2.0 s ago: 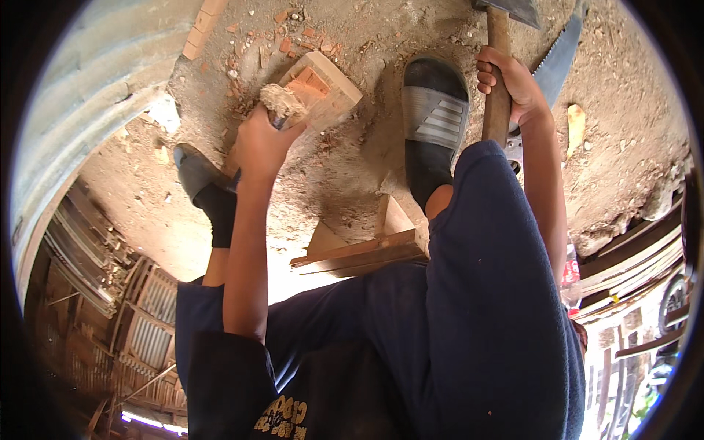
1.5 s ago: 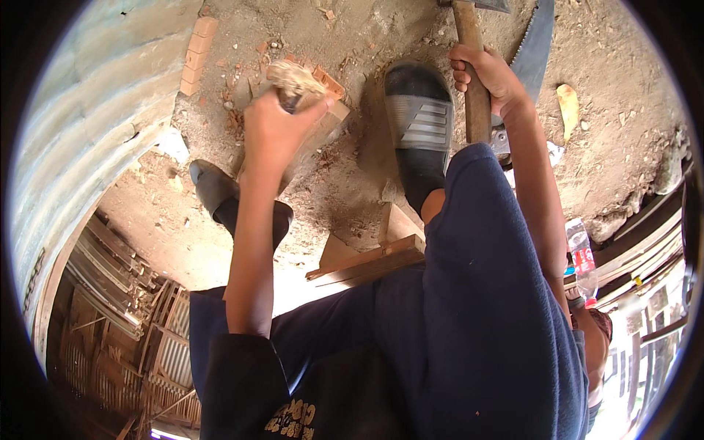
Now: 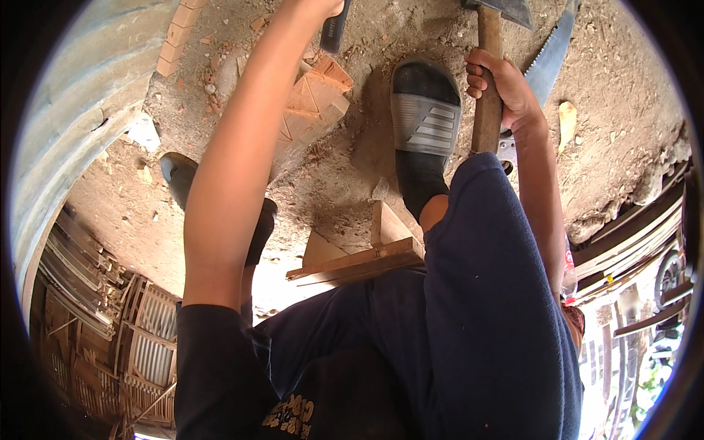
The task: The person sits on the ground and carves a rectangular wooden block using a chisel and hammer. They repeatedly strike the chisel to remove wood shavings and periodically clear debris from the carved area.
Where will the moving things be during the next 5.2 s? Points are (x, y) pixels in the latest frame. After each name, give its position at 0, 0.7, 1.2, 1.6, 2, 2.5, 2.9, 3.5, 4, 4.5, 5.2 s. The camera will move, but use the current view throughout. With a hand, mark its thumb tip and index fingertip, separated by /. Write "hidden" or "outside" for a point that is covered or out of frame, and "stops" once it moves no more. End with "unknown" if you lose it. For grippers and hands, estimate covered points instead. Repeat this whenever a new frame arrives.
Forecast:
chisel with frayed wooden handle: (334, 24) (375, 13) (397, 9) (401, 7) (399, 10) (401, 14) outside (303, 34) (295, 50) (303, 47) (274, 42)
hatchet-style hammer with wooden handle: (489, 64) (510, 63) (551, 6) outside outside outside (523, 14) (498, 50) stops
left hand: outside outside outside outside outside outside outside (348, 44)/(318, 51) (330, 62)/(302, 57) (330, 66)/(308, 63) (309, 55)/(302, 48)
right hand: (471, 58)/(476, 62) (489, 48)/(496, 54) (544, 17)/(542, 11) outside outside outside (508, 18)/(514, 18) (470, 34)/(480, 41) (470, 37)/(477, 44) (471, 38)/(480, 46) (469, 37)/(474, 45)

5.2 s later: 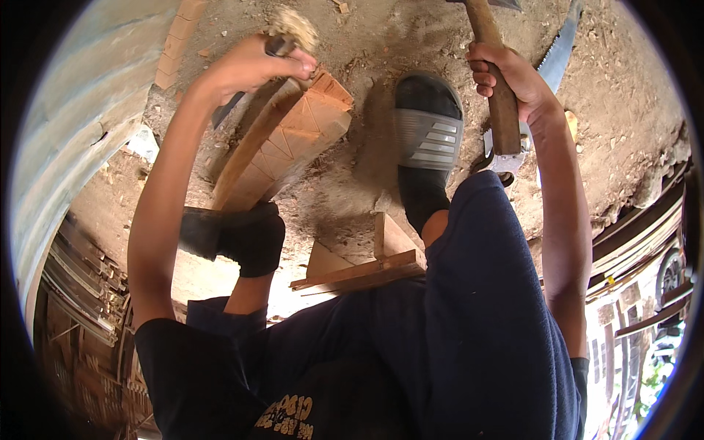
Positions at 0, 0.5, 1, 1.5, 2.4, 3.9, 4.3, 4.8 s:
chisel with frayed wooden handle: (269, 57) (290, 57) (299, 60) (297, 50) (270, 22) (247, 82) (244, 82) (216, 109)
hatchet-style hammer with wooden handle: (495, 64) (493, 65) (492, 65) (492, 66) (490, 57) (504, 76) (203, 257) (247, 355)
small reddish wood offcut: hidden hidden hidden (318, 71) (307, 44) (320, 14) stops
left hand: (306, 71)/(299, 62) (321, 73)/(314, 69) (317, 75)/(305, 54) (316, 82)/(322, 73) (309, 27)/(299, 8) (280, 59)/(271, 80) (280, 79)/(269, 96) (225, 72)/(225, 99)
right hand: (469, 49)/(474, 57) (468, 50)/(473, 58) (466, 49)/(471, 57) (466, 50)/(469, 57) (469, 51)/(472, 57) (472, 96)/(487, 93) (355, 266)/(372, 233) (335, 335)/(340, 316)

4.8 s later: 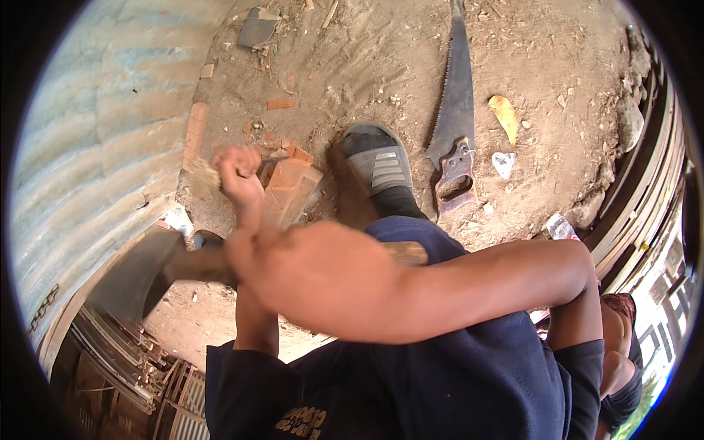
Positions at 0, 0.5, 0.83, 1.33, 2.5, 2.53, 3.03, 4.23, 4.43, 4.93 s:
chisel with frayed wooden handle: (225, 172) (264, 208) (258, 238) (241, 194) (235, 196) (236, 196) (249, 189) (278, 156) (286, 155) (209, 186)
hatchet-style hammer with wooden handle: (215, 264) (392, 82) (451, 81) (418, 76) (410, 102) (410, 103) (417, 94) outside (291, 236) (357, 221)
left hand: (228, 148)/(230, 166) (294, 208)/(266, 195) (282, 230)/(261, 217) (262, 189)/(250, 177) (217, 168)/(233, 167) (217, 168)/(232, 165) (238, 159)/(251, 159) (283, 145)/(271, 146) (289, 143)/(278, 143) (202, 168)/(215, 178)
right hand: (274, 273)/(270, 249) (366, 97)/(381, 108) (430, 84)/(435, 103) (409, 97)/(421, 106) (393, 103)/(403, 108) (393, 103)/(404, 109) (399, 96)/(409, 101) unknown

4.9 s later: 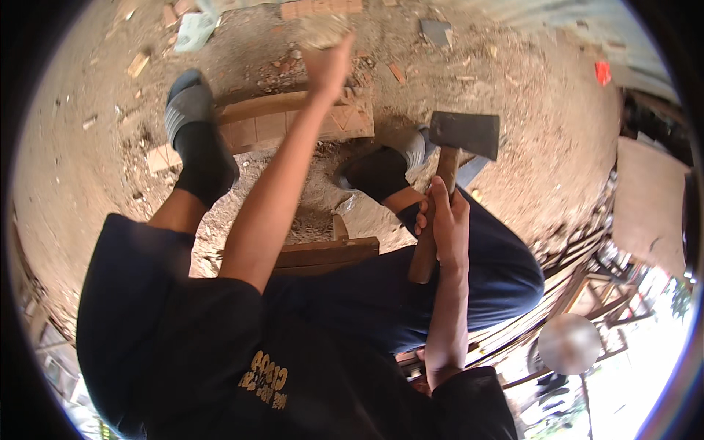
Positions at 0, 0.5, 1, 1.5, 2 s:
chisel with frayed wooden handle: (328, 46) (342, 73) (330, 89) (330, 96) (321, 80)
hatchet-style hammer with wooden handle: (445, 181) (454, 185) (461, 186) (439, 150) (572, 191)
left hand: (351, 35)/(342, 50) (363, 53)/(350, 64) (356, 75)/(345, 80) (352, 92)/(348, 83) (347, 72)/(339, 62)
right hand: (437, 177)/(428, 195) (446, 183)/(437, 203) (455, 187)/(439, 205) (425, 174)/(427, 189) (409, 243)/(426, 177)

